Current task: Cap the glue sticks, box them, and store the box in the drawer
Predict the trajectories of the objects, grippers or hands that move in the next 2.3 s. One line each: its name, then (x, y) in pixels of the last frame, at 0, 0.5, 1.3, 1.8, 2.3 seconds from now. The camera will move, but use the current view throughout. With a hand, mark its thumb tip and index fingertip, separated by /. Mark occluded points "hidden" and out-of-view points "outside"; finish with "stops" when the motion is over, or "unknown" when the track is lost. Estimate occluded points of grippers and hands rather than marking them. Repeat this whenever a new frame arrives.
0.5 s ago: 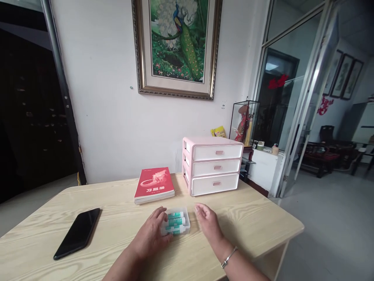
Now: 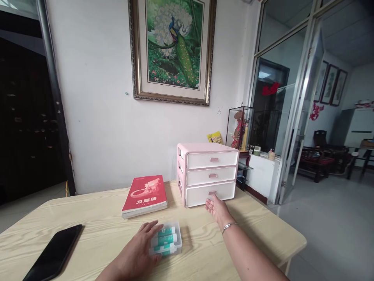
clear plastic box of glue sticks: (166, 239) (186, 217) (212, 190) (211, 198) hidden
white drawer with pink handle: (210, 193) (211, 194) (222, 209) stops
right hand: (211, 191)/(209, 195) (209, 190)/(210, 194) (221, 206)/(220, 212) stops

